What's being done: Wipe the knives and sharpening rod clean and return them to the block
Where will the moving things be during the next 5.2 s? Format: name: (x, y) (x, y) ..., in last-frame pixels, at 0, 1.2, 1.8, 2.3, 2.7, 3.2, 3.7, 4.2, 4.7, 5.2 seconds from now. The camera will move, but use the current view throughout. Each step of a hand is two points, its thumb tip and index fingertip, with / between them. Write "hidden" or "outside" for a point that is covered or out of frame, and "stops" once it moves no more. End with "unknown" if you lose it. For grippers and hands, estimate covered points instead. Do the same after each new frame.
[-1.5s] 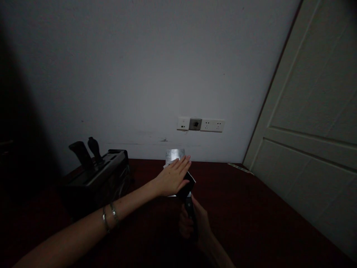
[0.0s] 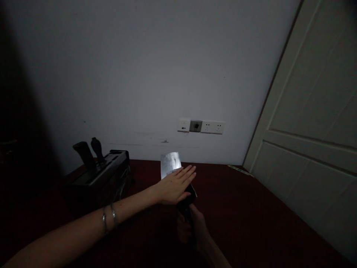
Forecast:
black cloth with white tag: (184, 191) (178, 165) (178, 162) (174, 159) (171, 161) (173, 172) (177, 188) (184, 187) (178, 181) (180, 182)
left hand: (191, 194)/(196, 173) (184, 161)/(187, 149) (183, 158)/(184, 146) (178, 155)/(180, 144) (175, 158)/(178, 145) (178, 170)/(182, 155) (183, 194)/(190, 173) (190, 192)/(197, 170) (181, 189)/(187, 172) (182, 196)/(191, 175)
right hand: (187, 199)/(184, 220) (187, 198)/(182, 221) (186, 198)/(184, 220) (186, 199)/(184, 222) (188, 198)/(185, 221) (191, 198)/(190, 218) (192, 196)/(190, 218) (193, 194)/(191, 215) (192, 194)/(189, 215) (191, 195)/(187, 218)

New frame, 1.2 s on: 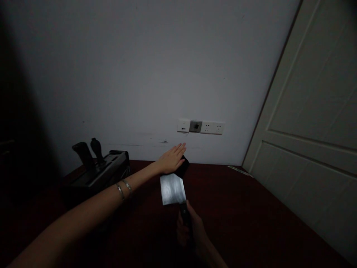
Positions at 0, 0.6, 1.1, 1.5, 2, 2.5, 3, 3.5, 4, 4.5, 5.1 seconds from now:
steel cleaver with black handle: (175, 190) (174, 189) (172, 191) (174, 189) (180, 188) (181, 184) (183, 184) (182, 183) (178, 182) (179, 185) (177, 186)
black cloth with white tag: (178, 165) (178, 163) (174, 160) (171, 162) (173, 173) (177, 188) (185, 188) (178, 182) (180, 183) (183, 186) (182, 181)
left hand: (184, 161)/(187, 149) (183, 159)/(184, 147) (178, 156)/(180, 144) (175, 159)/(178, 145) (178, 171)/(182, 156) (184, 194)/(190, 173) (191, 193)/(197, 171) (181, 190)/(188, 173) (183, 197)/(191, 175) (187, 199)/(192, 175) (186, 186)/(191, 173)
right hand: (187, 199)/(182, 222) (187, 198)/(184, 221) (186, 200)/(184, 223) (188, 199)/(186, 222) (191, 199)/(190, 219) (192, 197)/(190, 219) (194, 195)/(191, 216) (192, 195)/(189, 216) (191, 195)/(187, 219) (191, 198)/(188, 220) (189, 197)/(183, 219)

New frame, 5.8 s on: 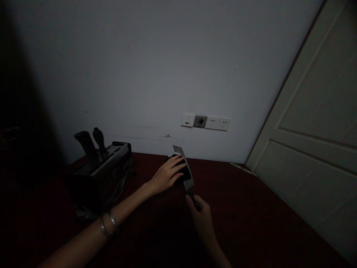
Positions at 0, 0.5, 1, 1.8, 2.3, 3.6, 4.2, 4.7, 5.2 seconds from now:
steel cleaver with black handle: (186, 173) (194, 172) (191, 173) (190, 172) (190, 173) (188, 179) (192, 171) (190, 179) (187, 184)
black cloth with white tag: (179, 170) (184, 175) (184, 178) (185, 179) (187, 179) (165, 196) (165, 200) stops
left hand: (182, 175)/(188, 165) (186, 181)/(192, 172) (188, 191)/(193, 181) (190, 190)/(196, 180) (193, 188)/(198, 181) (172, 204)/(175, 193) (172, 197)/(184, 183) (189, 202)/(205, 188) (184, 186)/(199, 182)
right hand: (187, 197)/(188, 206) (185, 197)/(190, 201) (187, 198)/(188, 203) (187, 198)/(190, 204) (187, 198)/(189, 204) (192, 191)/(186, 202) (191, 177)/(187, 184) unknown

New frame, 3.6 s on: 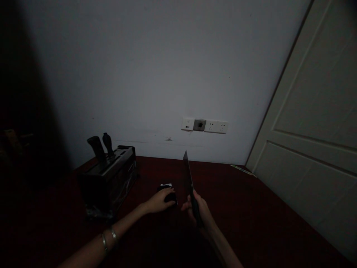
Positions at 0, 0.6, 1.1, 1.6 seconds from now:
steel cleaver with black handle: (189, 179) (192, 170) (190, 176) (187, 180)
left hand: (174, 204)/(178, 193) (175, 193)/(185, 180) (189, 196)/(203, 183) (185, 181)/(198, 178)
right hand: (193, 189)/(188, 200) (192, 176)/(187, 182) unknown

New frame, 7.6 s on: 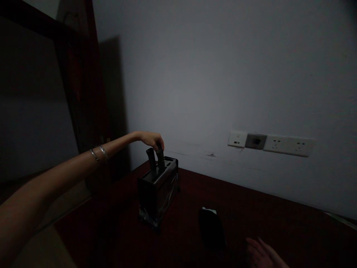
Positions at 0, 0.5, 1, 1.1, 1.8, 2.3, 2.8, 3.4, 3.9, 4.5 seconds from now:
black cloth with white tag: (211, 226) (211, 226) (211, 226) (211, 226) (211, 226) (211, 226) (212, 227) (213, 227) (210, 221) (234, 227)
sharpening rod with black handle: (160, 150) (159, 144) (160, 122) (163, 117) (231, 169) (244, 210) (250, 218) (254, 233) (250, 235) (249, 238)
left hand: (157, 151)/(163, 152) (157, 127)/(163, 126) (157, 93)/(161, 91) (160, 89)/(164, 86) (216, 148)/(219, 142) (223, 195)/(231, 189) (236, 248)/(251, 239) (220, 244)/(217, 247) (210, 226)/(202, 218) (233, 219)/(243, 233)

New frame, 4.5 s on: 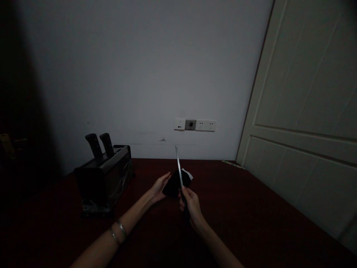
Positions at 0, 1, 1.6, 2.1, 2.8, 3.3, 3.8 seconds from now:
black cloth with white tag: (176, 184) (182, 180) (172, 159) (176, 167) (184, 184) (183, 182) (177, 164)
left hand: (173, 175)/(179, 182) (185, 174)/(183, 179) (173, 152)/(174, 154) unknown

